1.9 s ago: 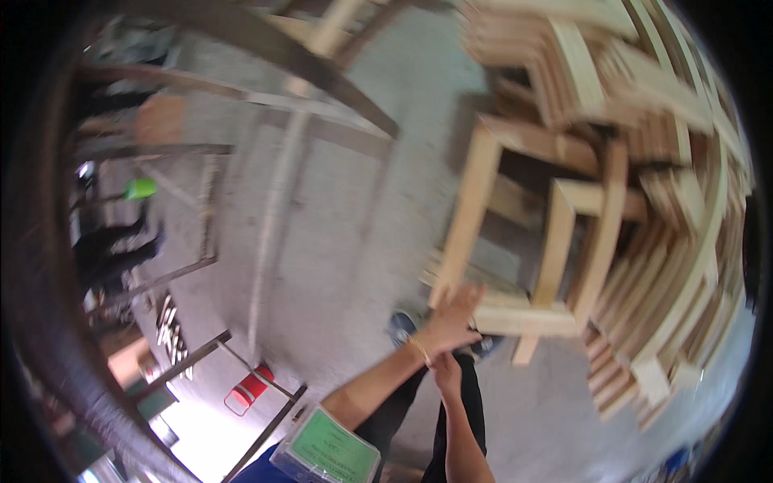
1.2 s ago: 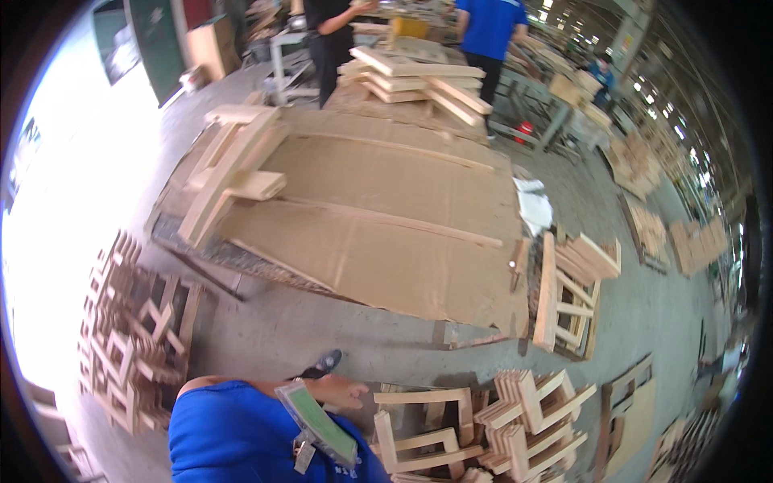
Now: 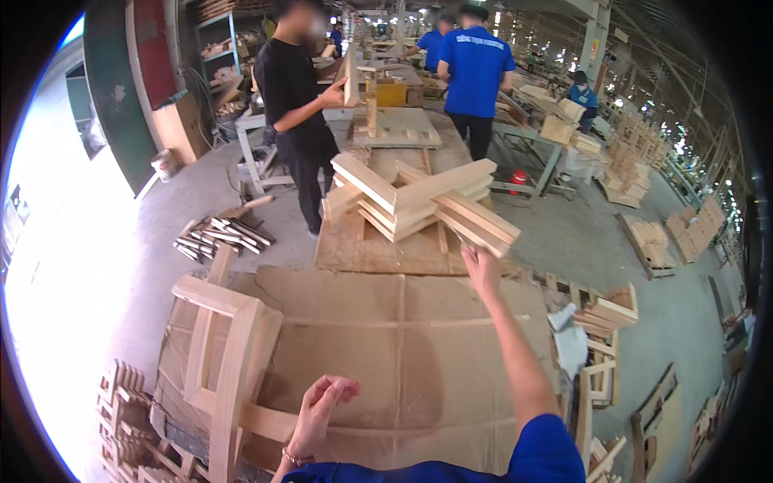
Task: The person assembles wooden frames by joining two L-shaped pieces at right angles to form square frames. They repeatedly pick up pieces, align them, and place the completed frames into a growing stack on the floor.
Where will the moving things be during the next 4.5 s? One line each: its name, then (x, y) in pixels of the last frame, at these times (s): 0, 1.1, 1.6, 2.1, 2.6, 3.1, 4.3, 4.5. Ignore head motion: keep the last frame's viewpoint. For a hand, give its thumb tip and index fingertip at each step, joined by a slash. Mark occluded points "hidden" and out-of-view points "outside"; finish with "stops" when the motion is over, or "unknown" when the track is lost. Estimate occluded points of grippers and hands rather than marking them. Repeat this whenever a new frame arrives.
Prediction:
small metal scraper knife: hidden (442, 393) (440, 400) (535, 445) (606, 448) (606, 390) (542, 401) (532, 398)
L-shaped wooden piece: (423, 187) (453, 349) (465, 364) (488, 343) (518, 370) (516, 366) (240, 414) (173, 367)
left hand: (334, 387)/(346, 390) (349, 297)/(367, 288) (334, 327)/(356, 282) (307, 287)/(366, 261) (460, 215)/(489, 191) (526, 222)/(519, 180) (295, 447)/(320, 379) (235, 453)/(260, 415)
right hand: (453, 258)/(455, 252) (471, 379)/(464, 349) (494, 425)/(471, 413) (553, 460)/(557, 445) (577, 470)/(597, 452) (578, 436)/(602, 423) (534, 409)/(525, 402) (513, 400)/(504, 393)

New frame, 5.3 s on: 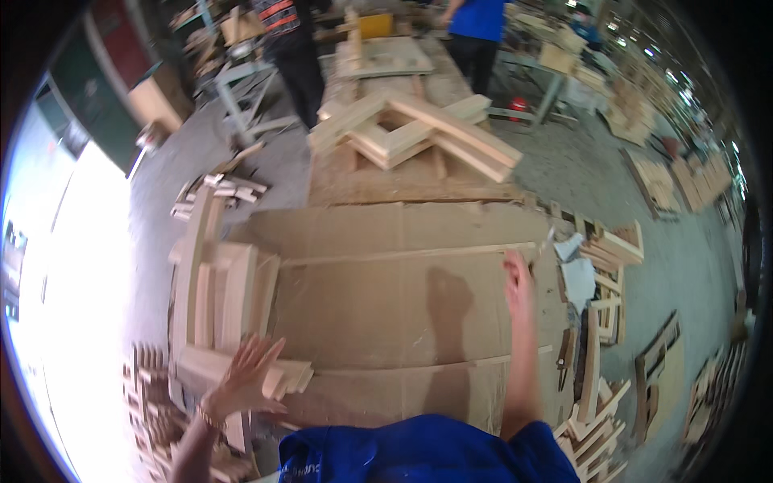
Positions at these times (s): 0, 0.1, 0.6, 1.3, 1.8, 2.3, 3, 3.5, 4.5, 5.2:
small metal scraper knife: (545, 245) (553, 206) (525, 155) (535, 380) (559, 319) (536, 323) (570, 391) (600, 367) outside outside
L-shaped wooden piece: (429, 117) (429, 117) (430, 118) (443, 227) (495, 322) (499, 338) (467, 280) (508, 346) (563, 435) (487, 460)
left hand: (279, 403)/(276, 338) (292, 388)/(279, 325) (301, 335)/(296, 305) (469, 259)/(464, 240) (480, 366)/(494, 344) (478, 383)/(497, 361) (467, 329)/(452, 275) (473, 365)/(491, 325) (535, 450)/(553, 416) (481, 471)/(481, 457)
right hand: (519, 254)/(507, 253) (527, 215)/(515, 214) (511, 144)/(505, 157) (523, 378)/(503, 372) (555, 357)/(567, 334) (541, 355)/(552, 336) (554, 425)/(557, 408) (608, 392)/(610, 376) outside outside

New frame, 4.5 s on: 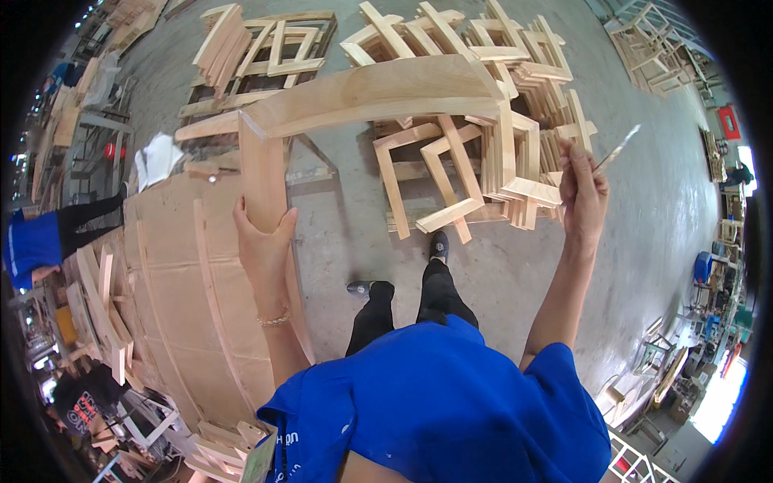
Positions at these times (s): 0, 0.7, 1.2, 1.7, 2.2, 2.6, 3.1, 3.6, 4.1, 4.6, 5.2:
small metal scraper knife: (614, 152) (506, 237) (503, 287) (493, 296) hidden hidden hidden hidden (482, 259) stops
L-shaped wooden piece: (263, 181) (407, 194) (425, 184) (431, 178) (446, 172) (446, 172) (446, 172) (446, 172) (429, 179) (437, 175) (437, 174)
left hand: (292, 214)/(245, 199) (421, 203)/(401, 202) (439, 191)/(423, 192) (445, 184)/(427, 183) (451, 110)/(458, 125) (462, 99)/(467, 111) (466, 94)/(470, 109) (436, 152)/(435, 154) (451, 192)/(431, 192) (452, 195)/(436, 191) (454, 193)/(437, 190)
right hand: (577, 149)/(563, 143) (500, 244)/(494, 250) (494, 291)/(489, 296) (485, 300)/(480, 304) (536, 254)/(523, 249) (530, 242)/(516, 234) (526, 239)/(517, 231) (525, 241)/(510, 234) (478, 254)/(466, 258) (473, 255)/(465, 254) (476, 251)/(464, 252)

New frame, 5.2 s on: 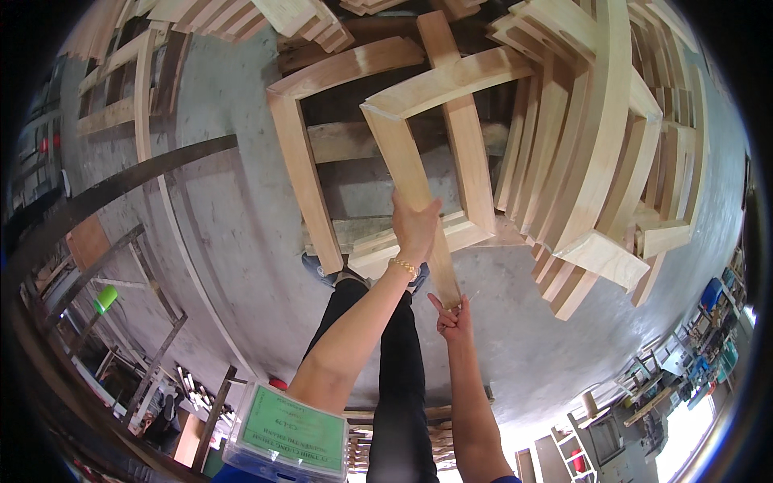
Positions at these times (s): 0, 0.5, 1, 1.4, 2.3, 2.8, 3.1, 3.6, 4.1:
small metal scraper knife: (472, 298) (475, 322) hidden hidden hidden (52, 368) (45, 374) hidden hidden
left hand: (439, 199)/(406, 184) (412, 243)/(374, 220) (292, 408)/(282, 395) (264, 466)/(265, 447) outside/(148, 471) (152, 478)/(149, 464) (140, 473)/(137, 458) outside/(107, 472) outside
right hand: (464, 292)/(444, 286) (474, 329)/(457, 332) (485, 321)/(481, 322) (464, 208)/(431, 220) unknown

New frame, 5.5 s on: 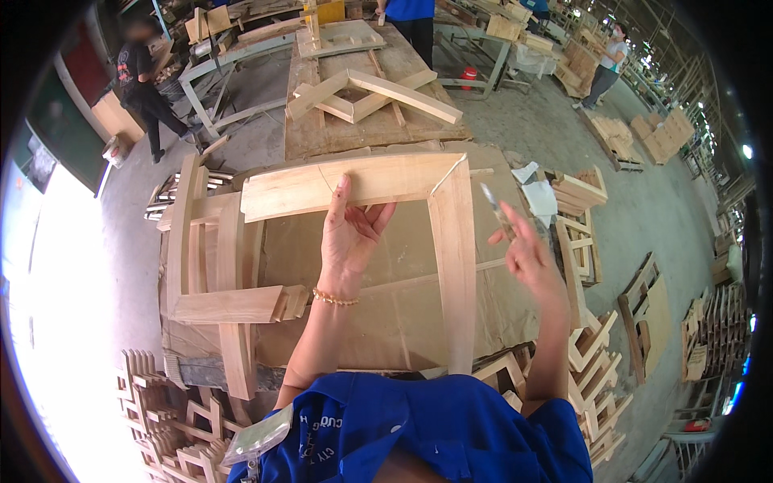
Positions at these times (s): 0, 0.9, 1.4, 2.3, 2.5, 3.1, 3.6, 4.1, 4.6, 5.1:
small metal scraper knife: (498, 210) (532, 260) (362, 157) (196, 224) (173, 249) (139, 294) (124, 317) (188, 350) (198, 349) (204, 358)
L-shaped wooden piece: (180, 254) (180, 254) (180, 254) (179, 251) (192, 247) (107, 198) (123, 318) (190, 361) (198, 362) (201, 368)
L-shaped wooden piece: (455, 229) (447, 244) (259, 198) (173, 426) (203, 465) (182, 451) (165, 422) (185, 418) (190, 415) (183, 421)
left hand: (342, 178)/(357, 176) (377, 172)/(393, 175) (347, 290)/(278, 243) (246, 459)/(221, 458) outside (233, 461)/(232, 463) (201, 424)/(202, 429) (215, 417)/(214, 423) (230, 418)/(230, 431) (224, 420)/(221, 432)
right hand: (508, 239)/(499, 218) (504, 279)/(503, 260) (321, 185)/(320, 179) (201, 228)/(196, 223) (190, 235)/(162, 236) (112, 181)/(84, 185) (127, 315)/(118, 308) (197, 362)/(196, 353) (205, 363)/(206, 354) (211, 370)/(210, 362)

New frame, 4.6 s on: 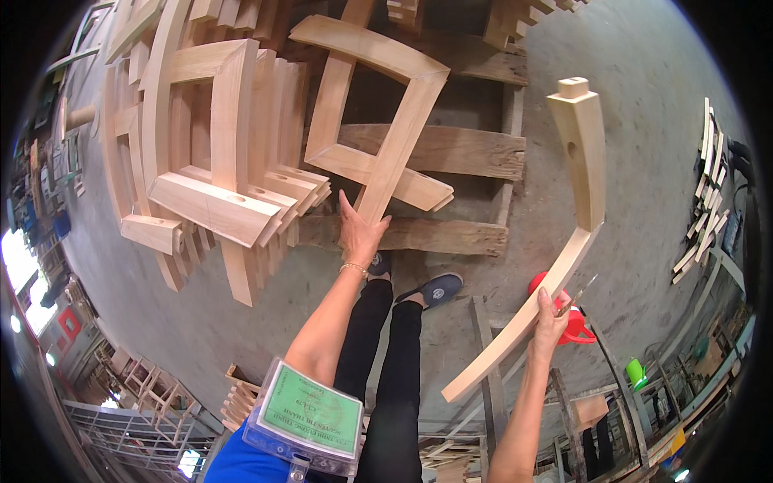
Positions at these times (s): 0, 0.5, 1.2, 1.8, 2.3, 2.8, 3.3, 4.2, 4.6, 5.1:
small metal scraper knife: (576, 296) (553, 290) (391, 296) (491, 239) (451, 162) (438, 150) (438, 173) (510, 411) outside hidden
L-shaped wooden piece: (556, 278) (539, 270) (426, 237) (369, 162) (339, 121) (344, 97) (338, 99) (384, 105) stops
L-shaped wooden piece: (407, 127) (387, 113) (387, 113) (387, 113) (387, 113) (387, 113) (387, 113) hidden hidden hidden
left hand: (386, 211)/(346, 189) (384, 219)/(346, 192) (394, 318)/(376, 278) (428, 297)/(425, 272) (398, 217)/(401, 204) (387, 198)/(371, 174) (375, 234)/(339, 199) (355, 265)/(330, 229) (372, 319)/(366, 298) (379, 368)/(379, 358)
right hand: (545, 290)/(555, 286) (522, 281)/(538, 277) (468, 257)/(444, 226) (492, 247)/(482, 215) (459, 179)/(456, 179) (439, 164)/(438, 153) (431, 184)/(437, 186) (464, 309)/(454, 299) outside outside

